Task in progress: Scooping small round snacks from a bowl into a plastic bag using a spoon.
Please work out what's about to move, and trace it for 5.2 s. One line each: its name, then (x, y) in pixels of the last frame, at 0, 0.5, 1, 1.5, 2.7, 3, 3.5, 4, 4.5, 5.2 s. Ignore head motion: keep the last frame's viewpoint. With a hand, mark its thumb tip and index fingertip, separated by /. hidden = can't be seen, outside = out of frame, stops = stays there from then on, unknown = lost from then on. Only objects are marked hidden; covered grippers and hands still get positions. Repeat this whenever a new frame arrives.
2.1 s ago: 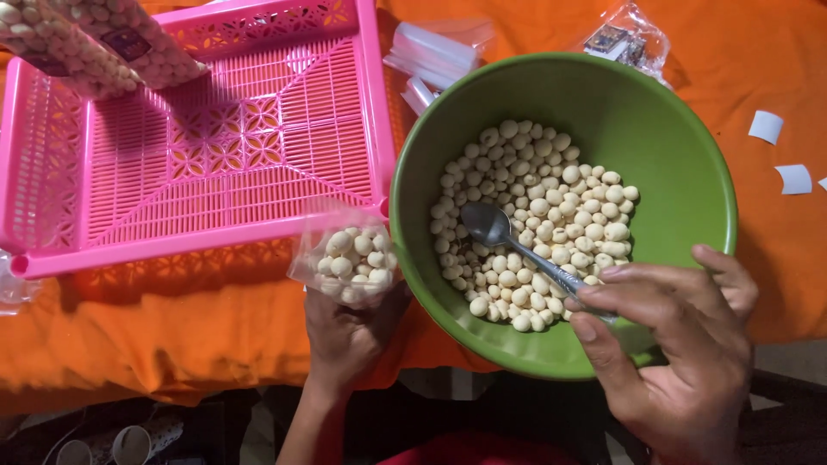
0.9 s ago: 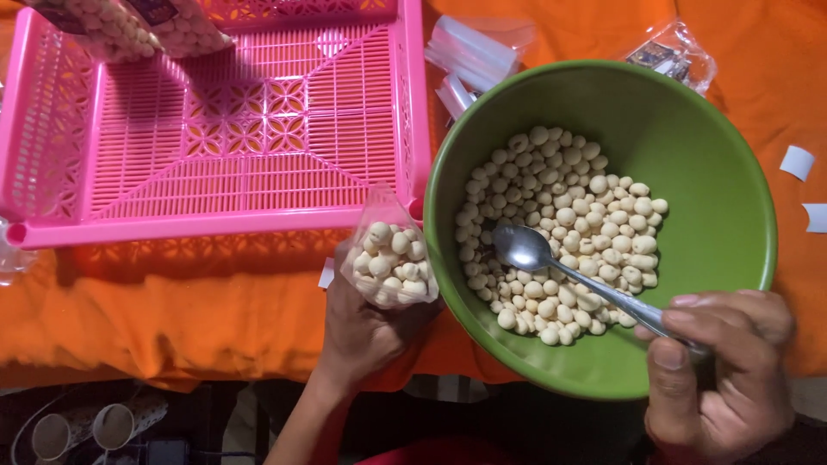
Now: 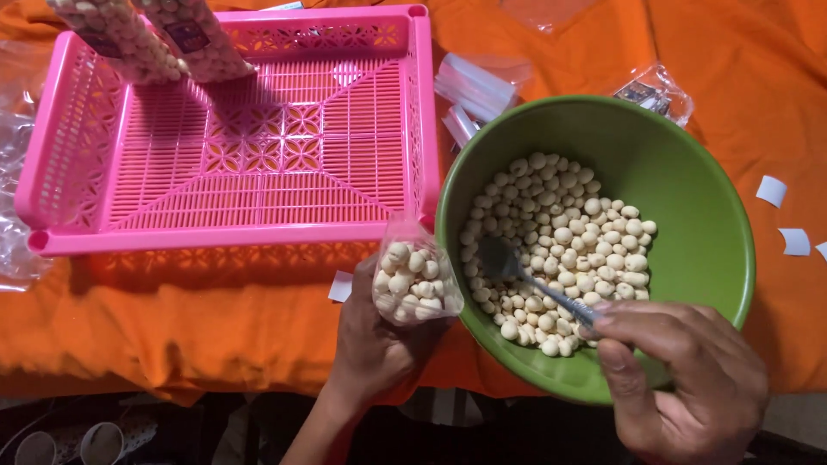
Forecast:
metal spoon: (543, 287) (566, 307) (581, 291) (562, 288) (563, 299) (570, 294) (597, 274) (609, 271) (543, 316) (561, 300)
right hand: (604, 336)/(604, 327) (686, 385)/(676, 365) (714, 383)/(710, 350) (633, 433)/(681, 397) (687, 386)/(673, 359) (700, 393)/(687, 362) (748, 381)/(719, 343) (693, 389)/(680, 343) (626, 394)/(610, 368) (698, 406)/(676, 369)

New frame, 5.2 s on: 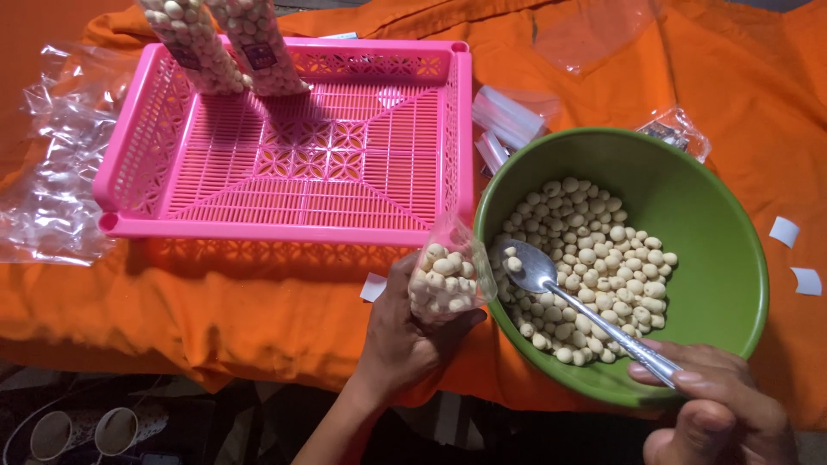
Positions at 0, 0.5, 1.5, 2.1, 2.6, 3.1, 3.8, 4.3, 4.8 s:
metal spoon: (584, 310) (567, 329) (566, 332) (583, 319) (609, 294) (625, 285) (571, 330) (593, 311) (591, 301)
right hand: (712, 411)/(692, 380) outside/(631, 431) (645, 412)/(625, 388) (703, 411)/(684, 387) outside/(719, 428) (715, 418)/(700, 383) (664, 408)/(644, 395) (722, 409)/(702, 386) outside/(694, 425)

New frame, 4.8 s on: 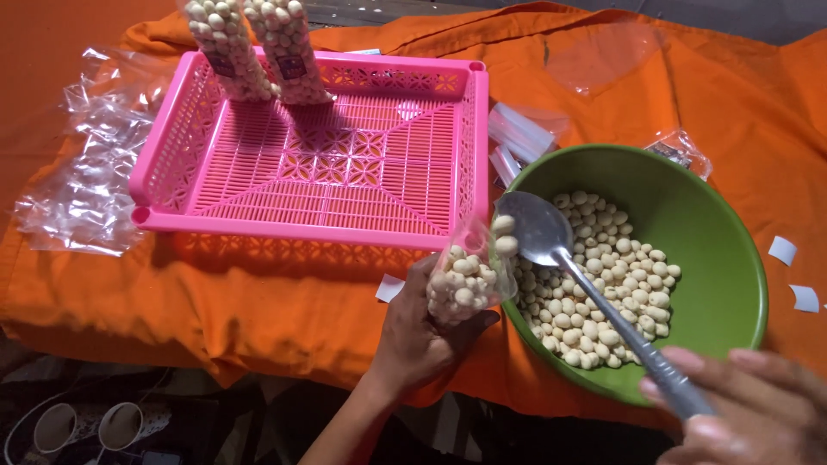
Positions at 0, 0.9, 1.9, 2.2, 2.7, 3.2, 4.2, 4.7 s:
metal spoon: (600, 302) (587, 326) (608, 303) (601, 310) (583, 322) (582, 326) (616, 301) (618, 297)
right hand: (671, 458)/(697, 419) (663, 396)/(648, 383) outside/(715, 418) (675, 461)/(646, 425) (644, 396)/(632, 376) (671, 405)/(653, 391) (702, 459)/(735, 395) (683, 391)/(673, 370)

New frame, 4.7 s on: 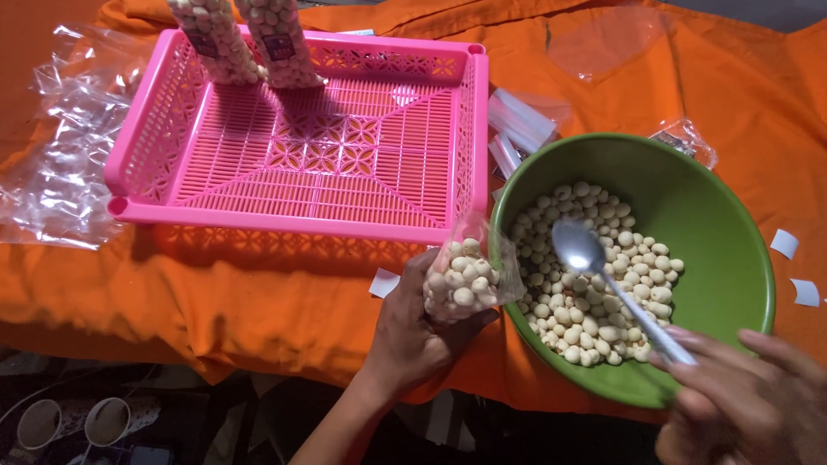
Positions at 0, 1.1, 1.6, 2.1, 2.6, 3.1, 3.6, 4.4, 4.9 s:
metal spoon: (620, 293) (611, 305) (596, 300) (593, 301) (570, 323) (588, 313) (600, 302) (576, 322) (587, 313)
right hand: (687, 393)/(677, 370) (769, 430)/(724, 388) (667, 455)/(676, 418) (646, 383)/(637, 355) (667, 404)/(654, 376) (722, 410)/(697, 384) outside/(720, 432) (665, 392)/(659, 376) (715, 393)/(704, 376)

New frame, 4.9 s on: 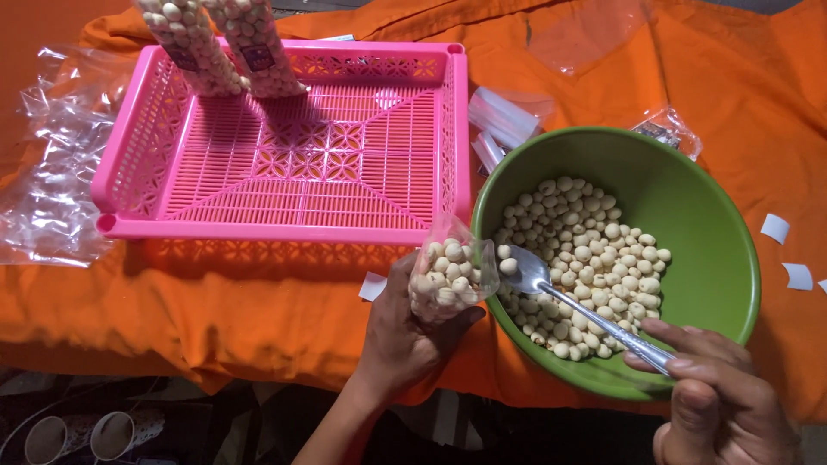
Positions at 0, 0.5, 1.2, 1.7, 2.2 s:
metal spoon: (579, 307) (597, 295) (516, 306) stops
open clear plastic bag of round snacks: (448, 271) (448, 271) (393, 285) (414, 263) (417, 271)
small white-backed paper label: (823, 285) (823, 285) (823, 285) (823, 285) outside
left hand: (476, 315)/(433, 257) (475, 313)/(434, 257) (453, 314)/(440, 302) (459, 302)/(443, 266) (472, 299)/(458, 277)
right hand: (694, 381)/(684, 364) (672, 449)/(711, 408) (672, 397)/(669, 350) outside outside

